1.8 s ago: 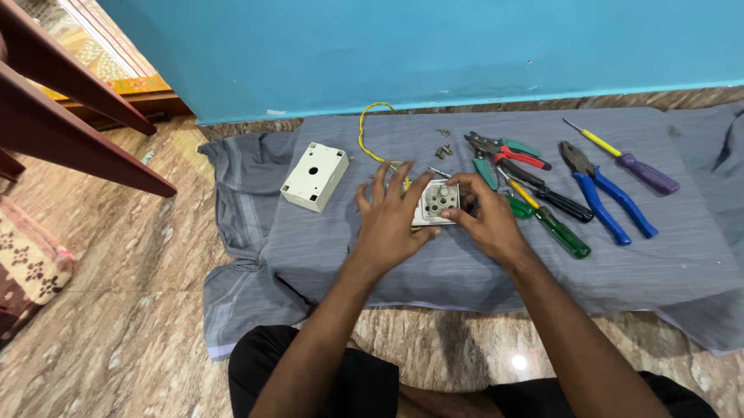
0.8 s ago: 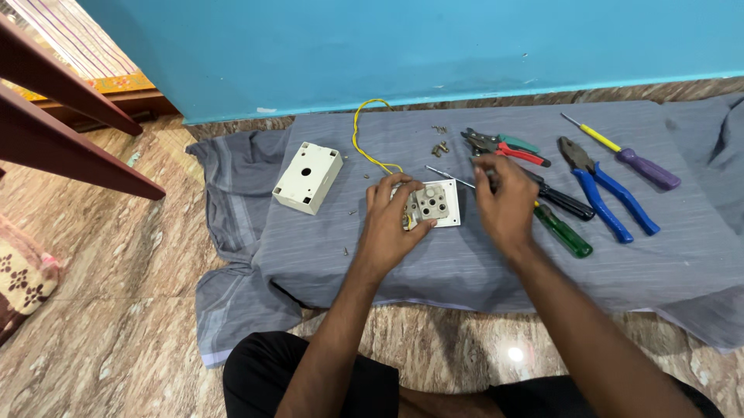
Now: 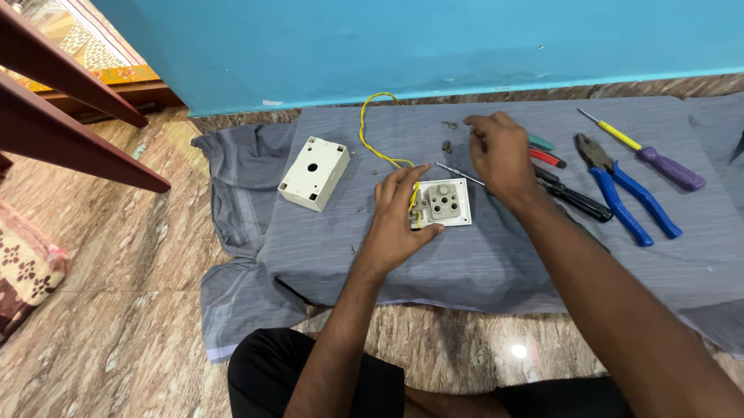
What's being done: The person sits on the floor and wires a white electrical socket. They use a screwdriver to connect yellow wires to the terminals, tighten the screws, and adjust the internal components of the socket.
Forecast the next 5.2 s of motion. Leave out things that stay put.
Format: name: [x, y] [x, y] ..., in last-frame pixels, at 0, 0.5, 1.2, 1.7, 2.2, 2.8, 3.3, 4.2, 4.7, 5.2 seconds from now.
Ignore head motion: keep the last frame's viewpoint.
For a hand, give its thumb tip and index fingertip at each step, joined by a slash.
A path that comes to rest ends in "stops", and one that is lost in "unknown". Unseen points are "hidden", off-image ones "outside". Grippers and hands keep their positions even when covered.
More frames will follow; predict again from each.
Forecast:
small brass terminal: [457, 168] [465, 182] [466, 185] [469, 185] [467, 188] [462, 188] [458, 189] [460, 188] [461, 187] [468, 185]
left hand: [440, 234]/[425, 166] [443, 231]/[428, 170] [445, 235]/[432, 182] [448, 236]/[433, 180] [447, 226]/[436, 186] [440, 219]/[438, 185] [444, 225]/[430, 175] [451, 227]/[424, 169] [450, 226]/[425, 170] [445, 217]/[435, 183]
right hand: [476, 137]/[468, 123] [473, 192]/[469, 182] [472, 191]/[467, 181] [477, 189]/[470, 178] [473, 190]/[472, 180] [470, 193]/[470, 182] [468, 193]/[468, 183] [465, 194]/[472, 177] [468, 192]/[473, 176] [476, 186]/[478, 175]

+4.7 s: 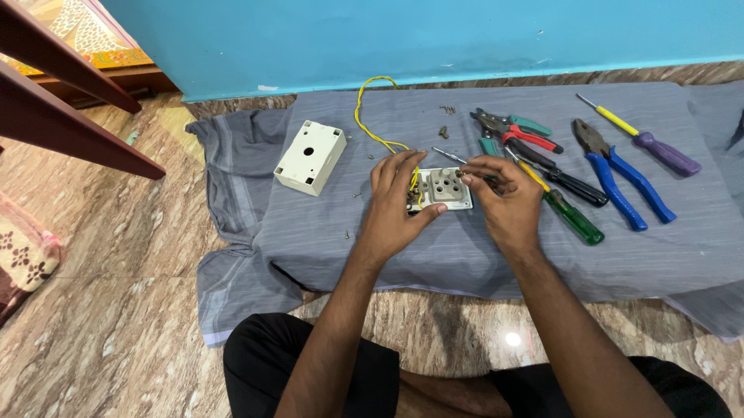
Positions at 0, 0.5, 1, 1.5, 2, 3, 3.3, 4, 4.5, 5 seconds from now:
small brass terminal: [459, 172] [466, 169] [473, 265] [477, 269] [483, 251] [470, 236] [479, 202] [474, 163] [471, 165] [464, 165]
left hand: [448, 211]/[422, 154] [442, 201]/[432, 167] [465, 263]/[458, 246] [467, 268]/[457, 252] [478, 268]/[463, 251] [467, 249]/[458, 225] [454, 219]/[447, 187] [326, 220]/[331, 205] [346, 206]/[350, 200] [356, 196]/[355, 191]
right hand: [466, 177]/[471, 160] [474, 170]/[476, 159] [494, 272]/[529, 262] [496, 275]/[535, 269] [502, 252]/[503, 233] [487, 240]/[476, 236] [497, 205]/[487, 207] [481, 167]/[485, 156] [479, 169]/[481, 161] [471, 171]/[473, 157]

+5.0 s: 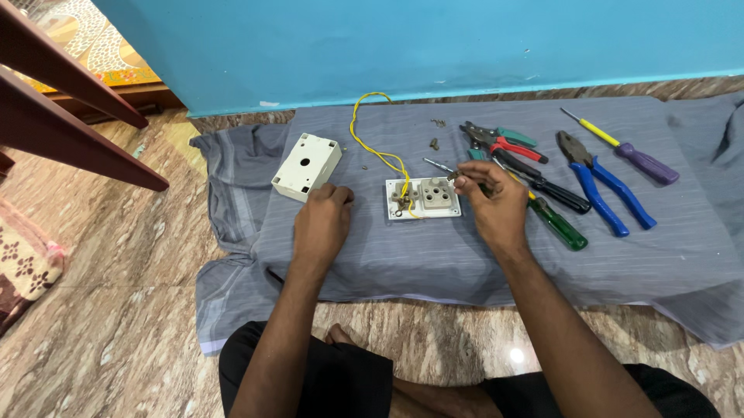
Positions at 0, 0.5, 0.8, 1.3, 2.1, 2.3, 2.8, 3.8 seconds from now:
left hand: [349, 205]/[349, 200] [402, 195]/[402, 187] [448, 174]/[456, 167] [445, 170]/[457, 166] [452, 172]/[455, 170] [450, 175]/[457, 173] [446, 170]/[455, 170] [448, 175]/[460, 172]
right hand: [459, 181]/[461, 167] [455, 182]/[454, 171] [458, 183]/[457, 170] [460, 180]/[470, 170] [463, 180]/[472, 172] [465, 179]/[475, 173] [462, 180]/[470, 172] [467, 179]/[477, 167]

